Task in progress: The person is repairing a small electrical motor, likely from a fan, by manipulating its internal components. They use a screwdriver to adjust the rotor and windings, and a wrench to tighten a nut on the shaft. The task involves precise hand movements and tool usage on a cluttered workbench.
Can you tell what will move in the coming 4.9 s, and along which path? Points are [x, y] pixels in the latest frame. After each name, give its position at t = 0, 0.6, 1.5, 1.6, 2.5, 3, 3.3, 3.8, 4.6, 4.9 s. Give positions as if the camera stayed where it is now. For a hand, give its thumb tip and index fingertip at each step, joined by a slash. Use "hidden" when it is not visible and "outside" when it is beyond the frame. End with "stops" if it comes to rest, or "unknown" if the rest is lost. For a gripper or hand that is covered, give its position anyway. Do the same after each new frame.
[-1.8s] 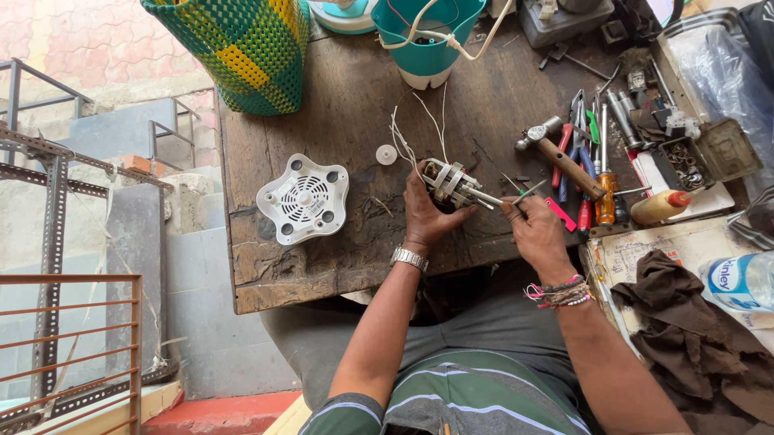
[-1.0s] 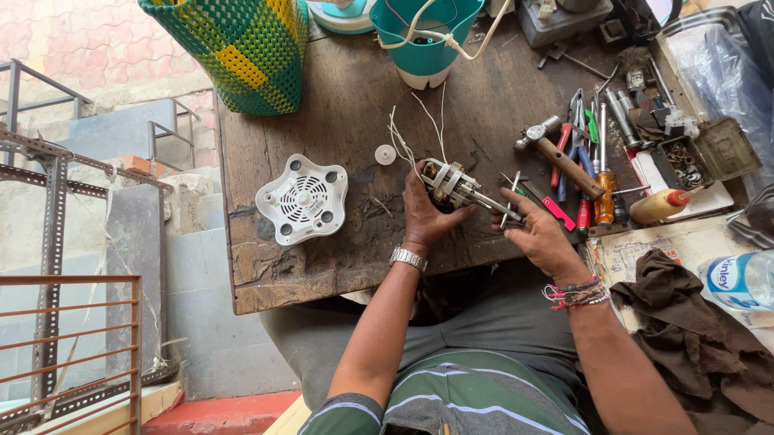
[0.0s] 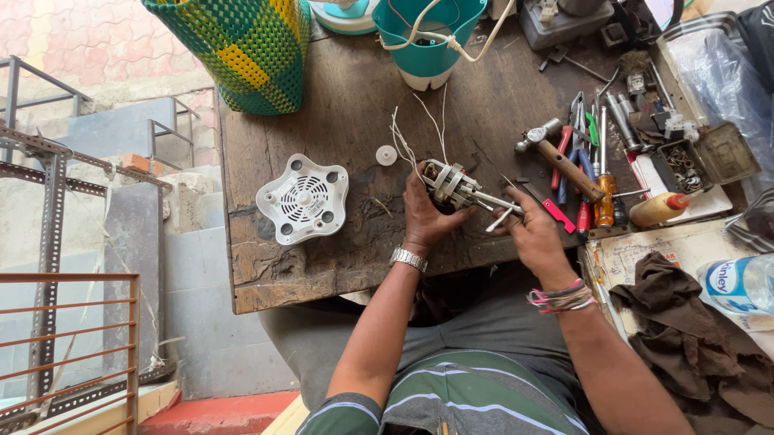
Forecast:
metal T-handle socket wrench: [498, 204] [512, 204] [495, 204] [493, 208] [498, 205] [497, 204] [496, 207] [498, 207] [497, 212] [515, 222]
right hand: [507, 214]/[514, 192] [519, 211]/[510, 207] [512, 217]/[503, 199] [503, 213]/[500, 218] [508, 219]/[510, 202] [513, 219]/[507, 200] [510, 215]/[500, 221] [506, 222]/[506, 205] [506, 210]/[491, 223] [528, 226]/[520, 238]

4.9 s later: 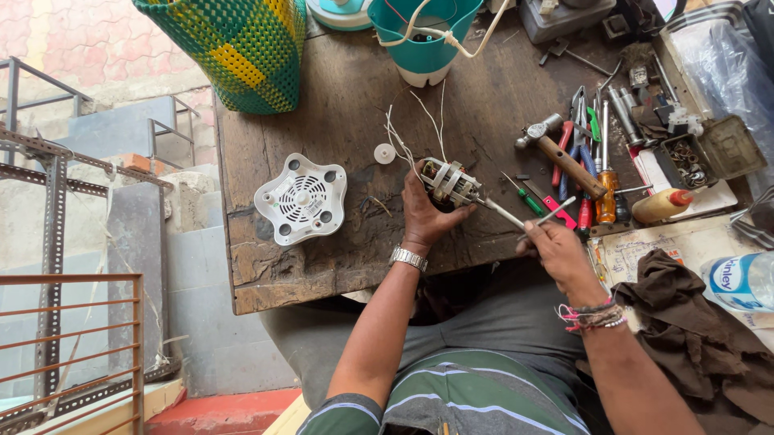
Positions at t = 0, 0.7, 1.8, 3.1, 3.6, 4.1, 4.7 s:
metal T-handle socket wrench: [514, 220] [514, 227] [512, 233] [512, 233] [503, 235] [518, 221] [498, 202]
right hand: [528, 223]/[520, 235] [522, 240]/[520, 242] [463, 184]/[468, 174] [479, 189]/[485, 177] [515, 262]/[506, 246] [536, 230]/[543, 219] [513, 211]/[517, 201]

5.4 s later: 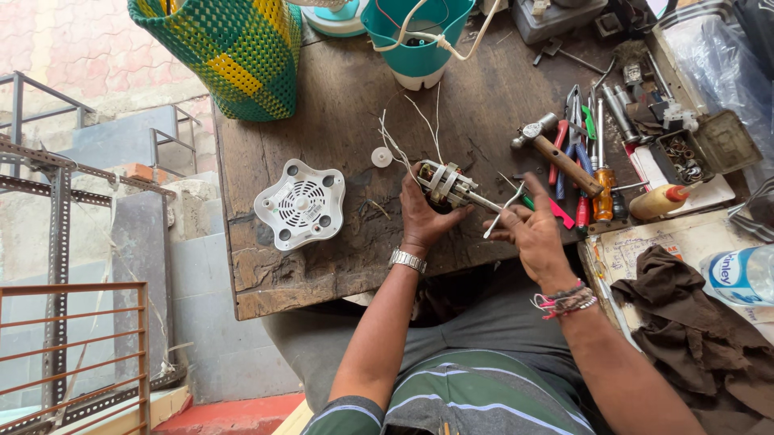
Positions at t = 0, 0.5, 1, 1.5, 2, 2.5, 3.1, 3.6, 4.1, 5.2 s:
right hand: [504, 216]/[518, 181] [496, 210]/[494, 223] [498, 225]/[516, 182] [502, 225]/[509, 196] [509, 212]/[506, 218] [506, 212]/[515, 204] [495, 220]/[508, 192] [513, 209]/[524, 177] [505, 222]/[499, 197] [501, 214]/[504, 197]

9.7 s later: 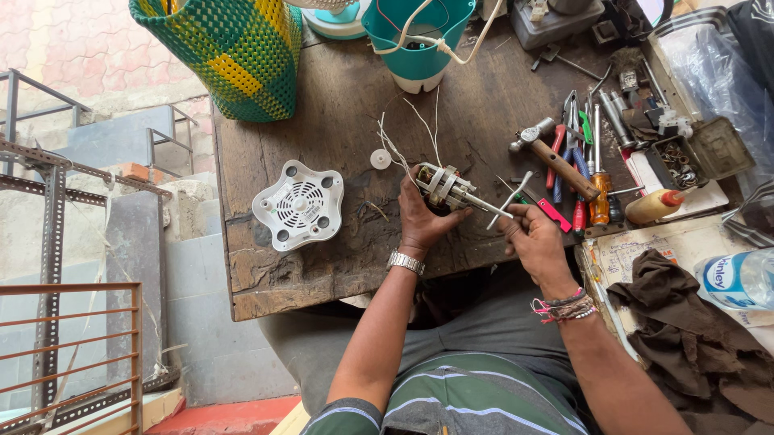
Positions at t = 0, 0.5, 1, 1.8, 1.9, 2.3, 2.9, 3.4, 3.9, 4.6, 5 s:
right hand: [504, 217]/[502, 214] [500, 218]/[502, 211] [500, 218]/[501, 212] [495, 219]/[504, 217] [494, 217]/[504, 214] [494, 218]/[501, 219] [499, 203]/[501, 225] [497, 210]/[499, 228] [498, 210]/[500, 222] [496, 205]/[489, 197] [487, 220]/[494, 200]

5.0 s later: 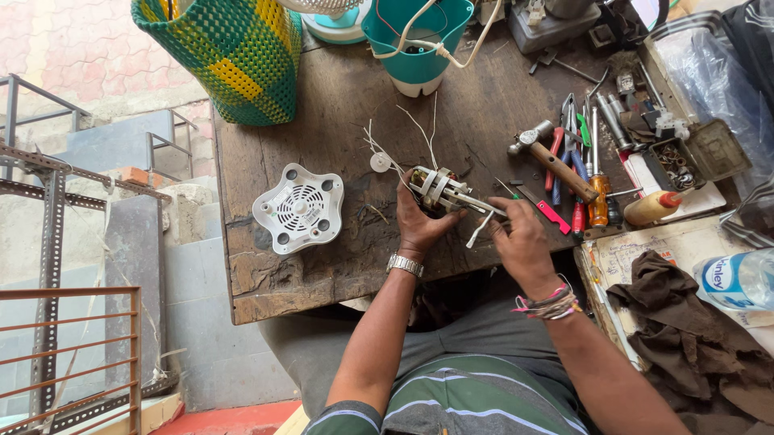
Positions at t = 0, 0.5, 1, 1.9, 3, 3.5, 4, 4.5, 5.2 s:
metal T-handle socket wrench: [484, 207] [485, 211] [481, 216] [490, 209] [487, 212] [508, 176] [448, 157] [459, 148] [485, 209]
right hand: [486, 221]/[493, 201] [502, 204]/[520, 175] [489, 241]/[500, 190] [502, 220]/[501, 211] [494, 213]/[490, 212] [478, 219]/[489, 192] [443, 209]/[443, 169] [450, 191]/[454, 166] [499, 225]/[487, 204]

